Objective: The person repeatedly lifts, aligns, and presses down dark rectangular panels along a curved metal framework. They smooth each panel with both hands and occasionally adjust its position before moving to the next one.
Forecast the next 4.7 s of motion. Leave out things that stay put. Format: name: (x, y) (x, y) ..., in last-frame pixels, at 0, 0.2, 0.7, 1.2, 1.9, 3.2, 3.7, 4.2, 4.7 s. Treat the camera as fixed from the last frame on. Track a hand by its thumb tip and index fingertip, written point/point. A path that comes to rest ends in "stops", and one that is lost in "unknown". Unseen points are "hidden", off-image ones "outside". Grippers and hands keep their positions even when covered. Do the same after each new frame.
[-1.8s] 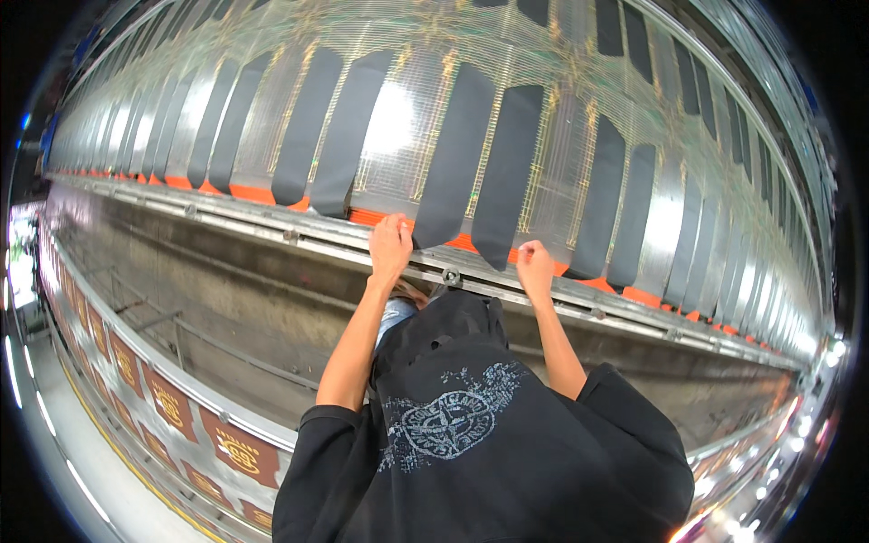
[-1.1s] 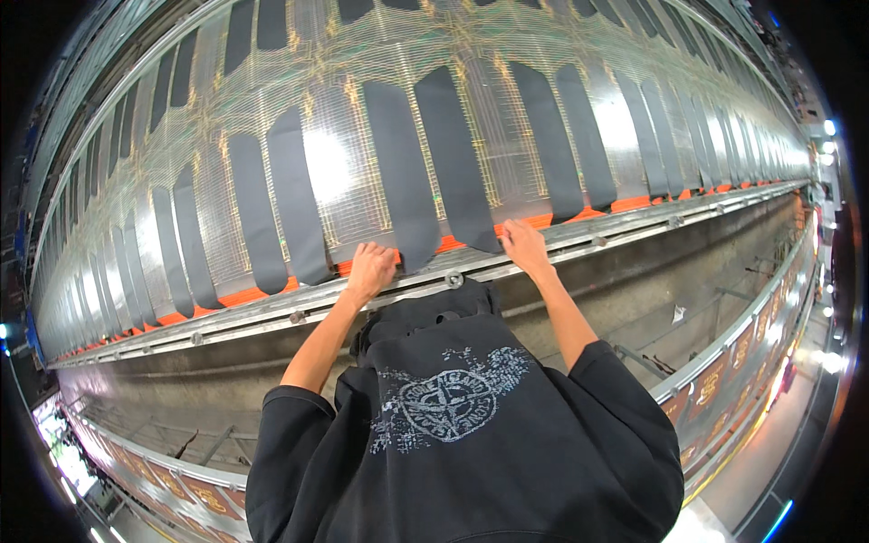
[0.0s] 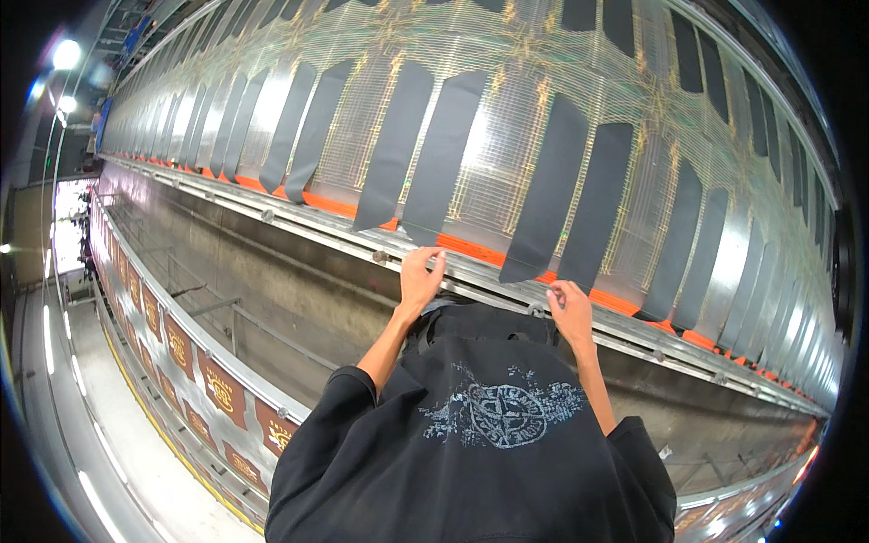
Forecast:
dark gray fabric panel: (547, 187) (547, 187) (547, 187) (547, 187) (427, 154) (389, 151) (397, 150) stops
left hand: (442, 256)/(441, 252) (392, 246)/(391, 244) (371, 209)/(371, 206) (388, 210)/(381, 189) (381, 207)/(375, 190) (424, 104)/(438, 85) unknown
right hand: (551, 294)/(554, 288) (506, 276)/(510, 269) (412, 231)/(422, 222) (427, 219)/(431, 227) (436, 227)/(437, 231) (373, 209)/(376, 225) (395, 224)/(392, 238) stops

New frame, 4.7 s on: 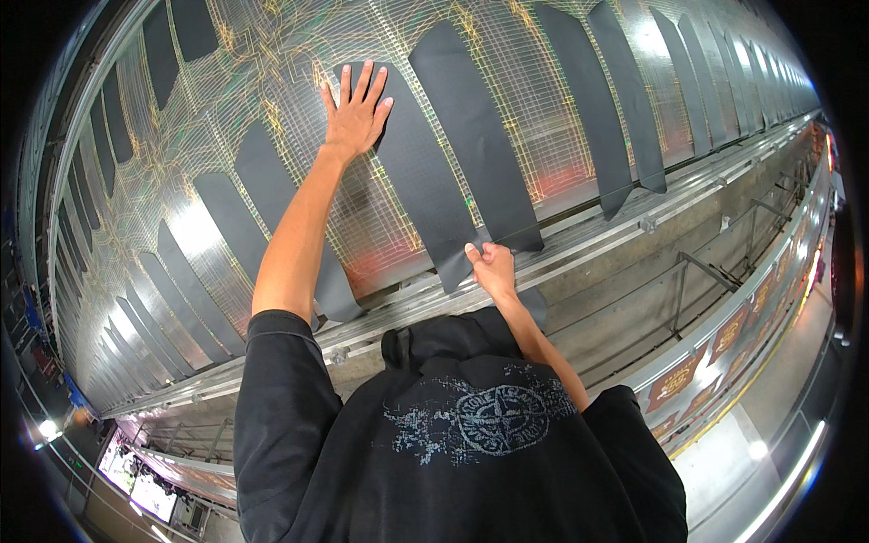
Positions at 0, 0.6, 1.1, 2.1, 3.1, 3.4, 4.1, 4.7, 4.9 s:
dark gray fabric panel: (418, 176) (409, 157) stops
right hand: (468, 244)/(473, 257) (475, 245)/(493, 245) (493, 240)/(484, 228) (548, 221)/(560, 199) (595, 194)/(631, 174) (597, 195)/(624, 181) (512, 251)/(513, 244) (473, 254)/(469, 245) (488, 271)/(483, 258)

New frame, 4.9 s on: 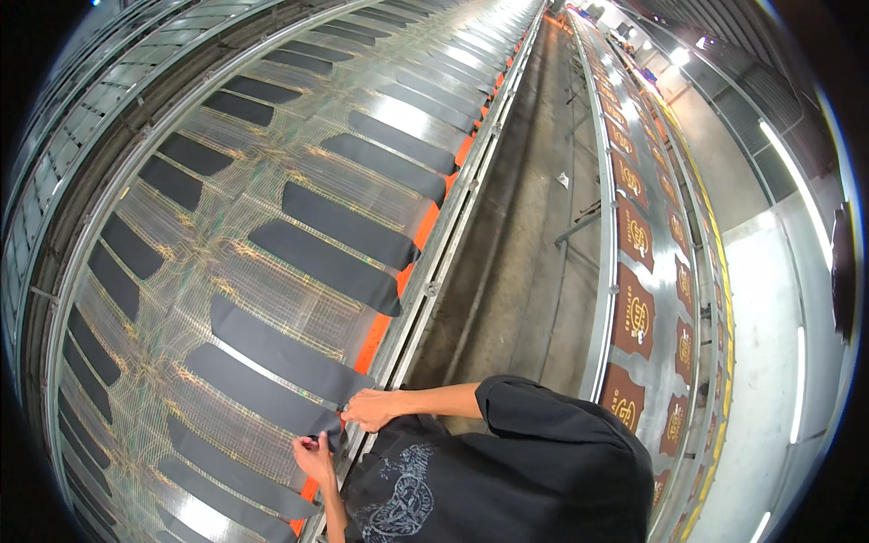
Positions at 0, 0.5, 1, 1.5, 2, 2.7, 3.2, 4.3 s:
left hand: (327, 435)/(312, 443) (332, 434)/(313, 431) (329, 431)/(321, 434) (336, 425)/(321, 427) (334, 426)/(322, 428) (343, 428)/(325, 426) (344, 463)/(338, 464) (266, 539)/(257, 533)
right hand: (367, 423)/(356, 417) (352, 415)/(347, 408) (363, 405)/(349, 398) (361, 408)/(361, 393) (393, 314)/(401, 310) (414, 270)/(417, 265) (351, 280)/(357, 253) (304, 505)/(312, 502)

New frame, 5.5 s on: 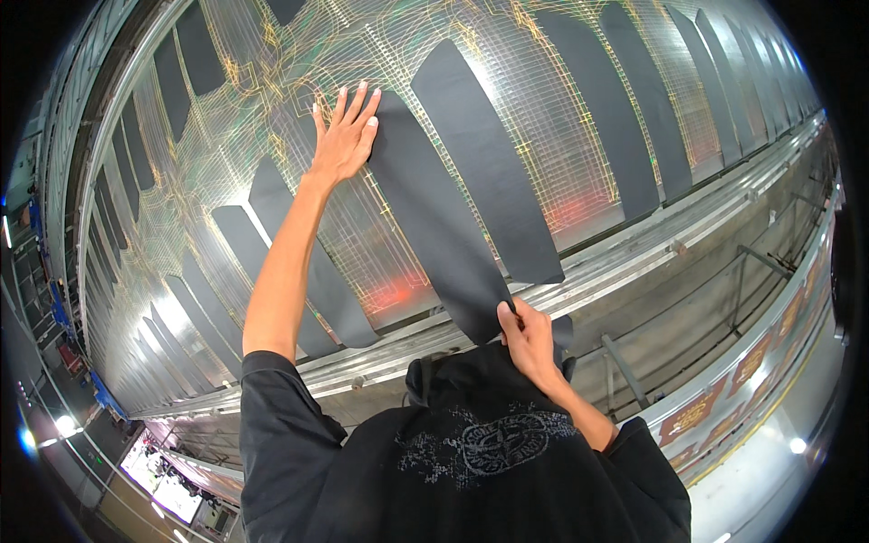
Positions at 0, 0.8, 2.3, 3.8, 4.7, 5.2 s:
dark gray fabric panel: (434, 217) (429, 209) (417, 188) stops
dark gray fabric panel: (254, 265) (254, 265) (254, 265) (254, 265) (254, 265) (277, 286)
right hand: (498, 305)/(510, 325) (487, 286)/(497, 304) (581, 232)/(574, 234) (529, 286)/(533, 274) (400, 351)/(407, 342) (345, 328)/(362, 317)

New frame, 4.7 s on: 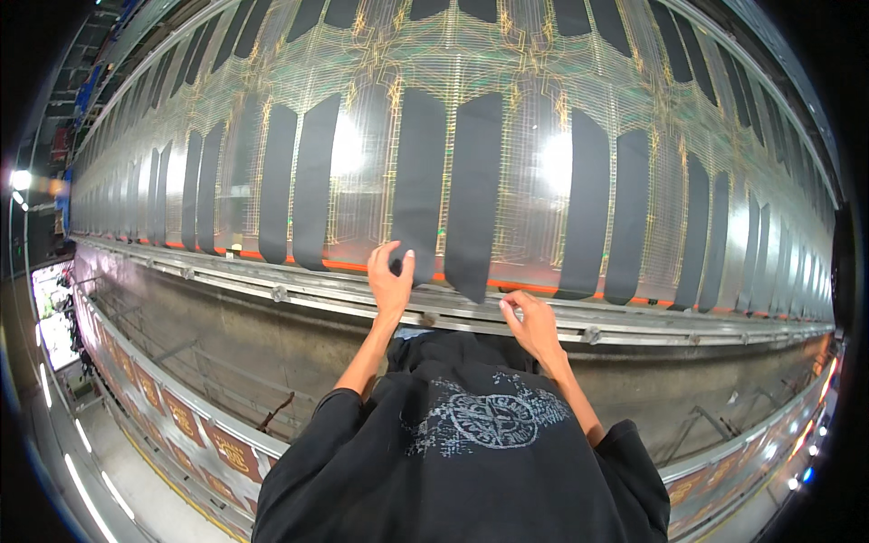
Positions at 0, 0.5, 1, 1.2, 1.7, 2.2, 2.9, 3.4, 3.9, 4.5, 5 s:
dark gray fabric panel: (418, 183) (418, 187) (417, 183) (416, 181) (408, 189) (406, 159) (417, 173) stops
left hand: (410, 254)/(398, 244) (407, 206)/(401, 177) (419, 118)/(422, 96) (424, 109)/(432, 92) (379, 157)/(380, 150) (403, 125)/(412, 121) (428, 103)/(425, 101) stops
right hand: (505, 305)/(509, 302) (437, 267)/(449, 269) (428, 253)/(447, 247) (430, 216)/(443, 214) (434, 215)/(454, 221) (435, 215)/(456, 197) (418, 260)/(422, 266) (420, 255)/(425, 271) (421, 255)/(427, 273) stops

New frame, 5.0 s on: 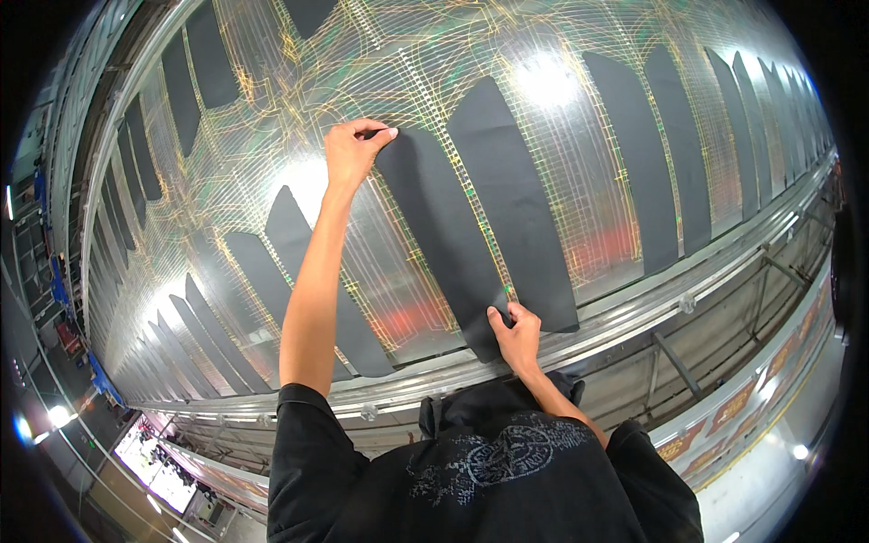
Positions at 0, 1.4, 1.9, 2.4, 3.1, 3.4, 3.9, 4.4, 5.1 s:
left hand: (393, 133)/(384, 130) (387, 131)/(366, 119) (432, 192)/(432, 157) (433, 192)/(431, 157) (468, 257)/(468, 222) (495, 318)/(501, 284) (502, 327)/(509, 283) (497, 320)/(508, 279) (500, 342)/(505, 295)
right hand: (493, 309)/(509, 324) (489, 307)/(507, 323) (490, 303)/(505, 313) (490, 301)/(506, 313) (494, 306)/(513, 314) (523, 333)/(536, 332) (590, 291)/(586, 291) (603, 314)/(594, 318) (603, 311)/(596, 316)

